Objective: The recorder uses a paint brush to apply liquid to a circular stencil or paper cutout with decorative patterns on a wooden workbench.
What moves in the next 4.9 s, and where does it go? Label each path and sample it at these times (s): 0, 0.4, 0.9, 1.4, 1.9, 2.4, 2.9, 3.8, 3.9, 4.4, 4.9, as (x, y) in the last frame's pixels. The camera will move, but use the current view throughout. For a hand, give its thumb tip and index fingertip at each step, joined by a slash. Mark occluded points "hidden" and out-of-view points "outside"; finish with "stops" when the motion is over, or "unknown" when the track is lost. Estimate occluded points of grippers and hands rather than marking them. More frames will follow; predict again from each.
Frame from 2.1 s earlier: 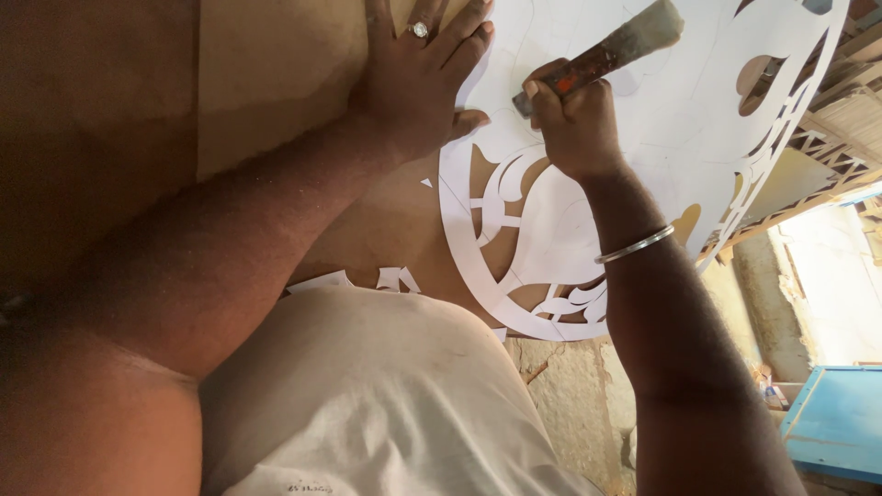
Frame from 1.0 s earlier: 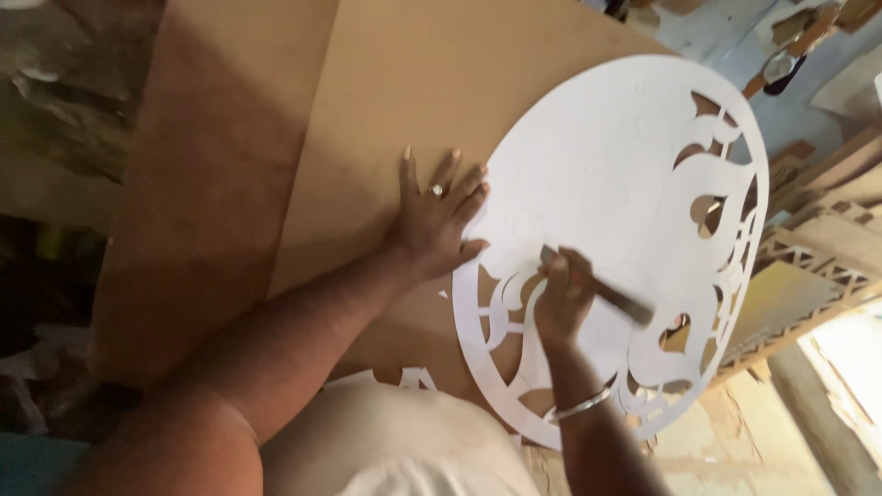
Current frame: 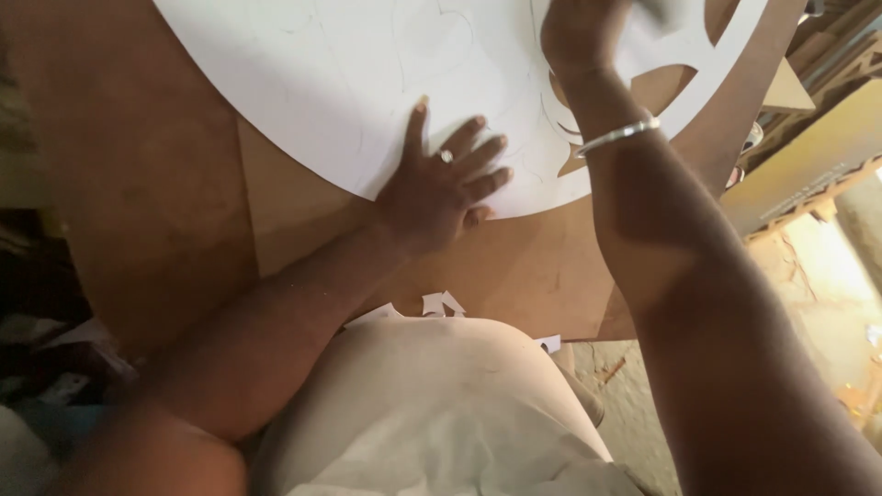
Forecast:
white circular paper stencil: (462, 34) (502, 129) stops
flat metal blade tool with orange mark: (616, 157) (631, 156) (631, 149) (630, 150) (627, 149) (629, 137) (621, 140) (615, 144) (614, 145) (608, 145) (622, 130)
left hand: (488, 216)/(503, 172) (494, 211)/(510, 165) (502, 206)/(514, 162) (499, 206)/(512, 163) (501, 205)/(510, 160) (495, 206)/(509, 163) (496, 207)/(505, 162) (495, 207)/(503, 163) (494, 209)/(502, 165) (492, 209)/(502, 163) (463, 186)/(493, 134)

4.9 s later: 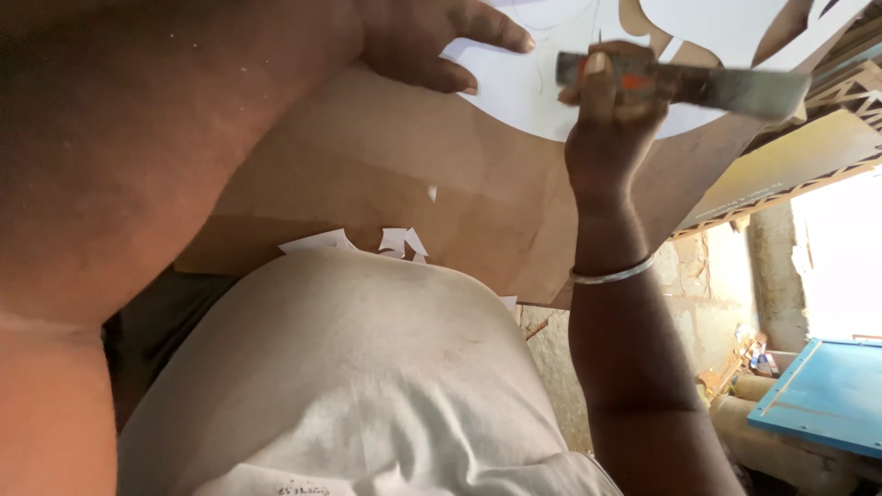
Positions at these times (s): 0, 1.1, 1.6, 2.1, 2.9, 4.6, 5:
white circular paper stencil: (593, 14) (593, 14) (593, 14) (593, 14) (593, 14) (593, 14) outside
flat metal blade tool with orange mark: (682, 84) (661, 33) (649, 39) (646, 44) (642, 47) (633, 86) (639, 111)
left hand: (470, 91)/(527, 37) (470, 87)/(523, 32) (473, 87)/(525, 30) (473, 90)/(523, 35) (470, 88)/(521, 31) (461, 94)/(517, 38) (470, 91)/(522, 4)
right hand: (601, 60)/(596, 54) (572, 36)/(565, 44) (569, 44)/(561, 45) (563, 54)/(561, 60) (559, 62)/(558, 67) (562, 93)/(551, 94) (572, 93)/(565, 88)

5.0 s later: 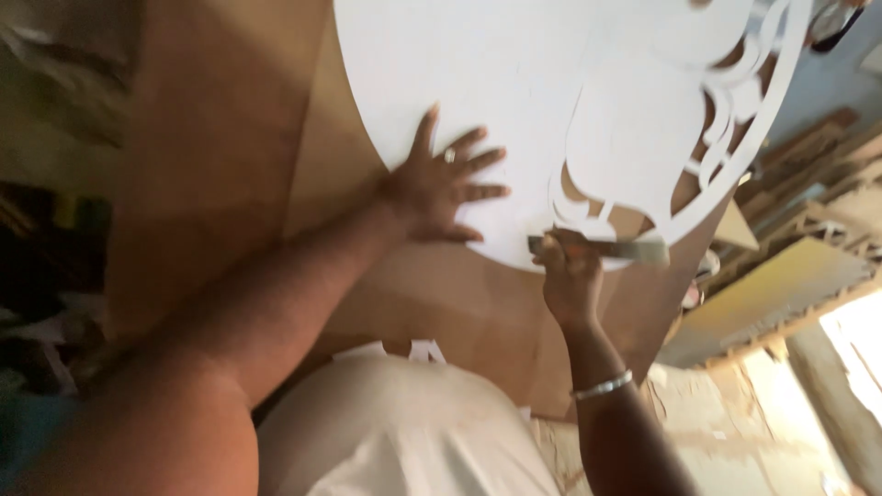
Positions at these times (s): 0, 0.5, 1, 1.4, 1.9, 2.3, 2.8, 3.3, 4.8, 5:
white circular paper stencil: (572, 62) (591, 105) (635, 208) (624, 222) (623, 232) stops
flat metal blade tool with orange mark: (599, 249) (539, 350) (510, 377) (542, 289) (570, 190) (572, 183) (579, 215) (588, 216) (575, 230) (560, 236)
pointed white paper scrap: hidden hidden hidden hidden hidden (487, 209) (482, 197) hidden (403, 332) (403, 332)
left hand: (476, 247)/(503, 194) (451, 266)/(489, 203) (476, 184)/(497, 130) (486, 198)/(501, 135) (481, 218)/(491, 162) (480, 222)/(488, 163) (474, 193)/(476, 182) (430, 291)/(422, 276) (476, 242)/(480, 199) (475, 253)/(480, 202)
right hand: (549, 242)/(544, 238) (535, 300)/(531, 275) (479, 330)/(471, 304) (503, 267)/(490, 255) (527, 187)/(518, 190) (524, 184)/(513, 189) (536, 203)/(528, 195) (548, 201)/(539, 192) (539, 206)/(536, 193) (537, 206)/(535, 189)

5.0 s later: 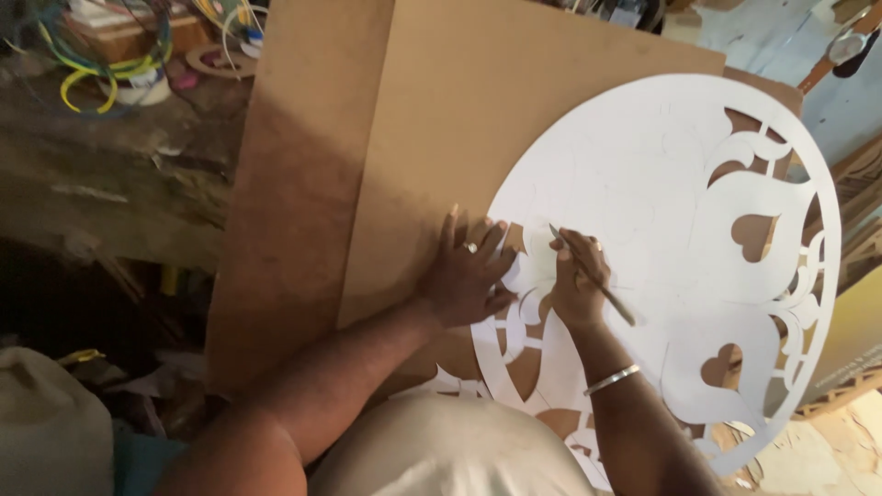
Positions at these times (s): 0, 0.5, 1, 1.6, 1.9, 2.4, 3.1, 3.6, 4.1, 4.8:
white circular paper stencil: (661, 276) (665, 250) stops
flat metal blade tool with orange mark: (593, 276) (614, 280) (635, 253) (612, 220) (611, 220) (609, 219) (609, 210) (607, 210) (605, 214) (599, 225)
left hand: (511, 298)/(510, 251) (499, 308)/(513, 273) (505, 304)/(521, 229) stops
right hand: (566, 249)/(563, 233) (579, 260)/(572, 245) (589, 240)/(582, 234) (566, 215)/(556, 228) (566, 214)/(555, 229) (565, 214)/(554, 226) (566, 215)/(559, 238) (565, 217)/(555, 236) (561, 220)/(555, 242) (555, 232)/(547, 247)

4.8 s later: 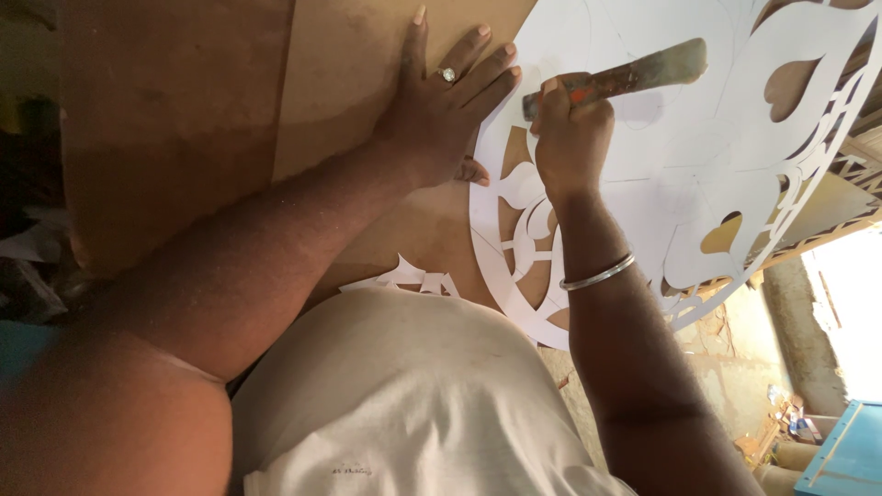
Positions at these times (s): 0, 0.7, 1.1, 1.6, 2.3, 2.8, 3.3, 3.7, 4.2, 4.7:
flat metal blade tool with orange mark: (615, 81) (605, 89) (635, 78) (622, 39) (605, 31) (587, 15) (601, 21) (611, 22) (614, 28) (619, 37)
right hand: (555, 87)/(539, 109) (547, 100)/(534, 118) (577, 75)/(567, 73) (556, 53)/(555, 54) (552, 53)/(550, 53) (547, 43)/(547, 50) (553, 48)/(554, 51) (553, 51)/(553, 55) (552, 49)/(550, 61) (549, 58)/(546, 70)

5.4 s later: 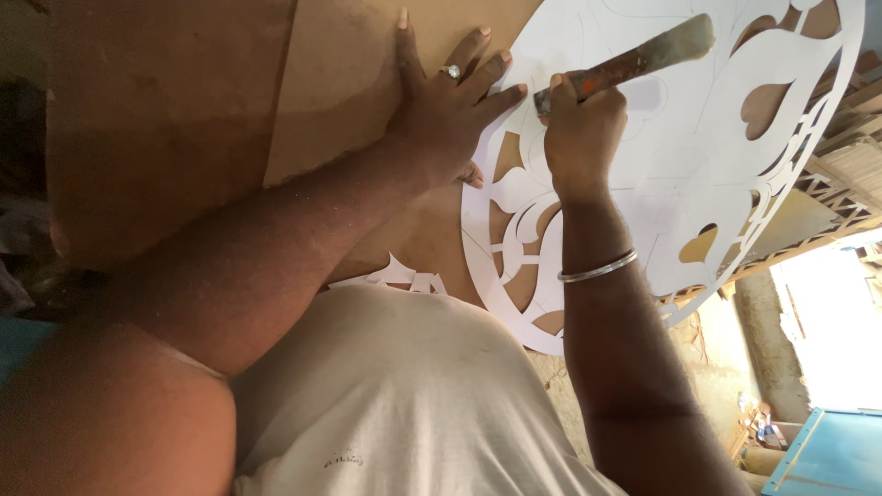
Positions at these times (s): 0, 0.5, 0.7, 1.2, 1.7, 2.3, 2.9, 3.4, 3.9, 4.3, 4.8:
white circular paper stencil: (650, 141) (650, 141) (650, 141) (650, 141) (650, 141) (650, 141) (650, 141) (650, 141) (650, 141) (650, 141) (662, 157)
flat metal blade tool with orange mark: (624, 66) (620, 75) (617, 78) (612, 89) (603, 87) (598, 110) (562, 136) (558, 162) (578, 168) stops
left hand: (475, 188)/(520, 92) (473, 189)/(520, 91) (474, 188)/(520, 91) (474, 186)/(519, 91) (473, 187)/(519, 89) (468, 182)/(524, 84) (458, 171)/(509, 104) (461, 169)/(478, 96) (453, 202)/(461, 165) (470, 175)/(483, 118) (499, 100)/(496, 48)
right hand: (557, 76)/(553, 88) (554, 86)/(547, 99) (553, 89)/(546, 102) (549, 99)/(542, 113) (545, 105)/(542, 113) (542, 108)/(535, 111) (515, 121)/(512, 120) (509, 140)/(509, 139) (531, 142)/(526, 138) stops

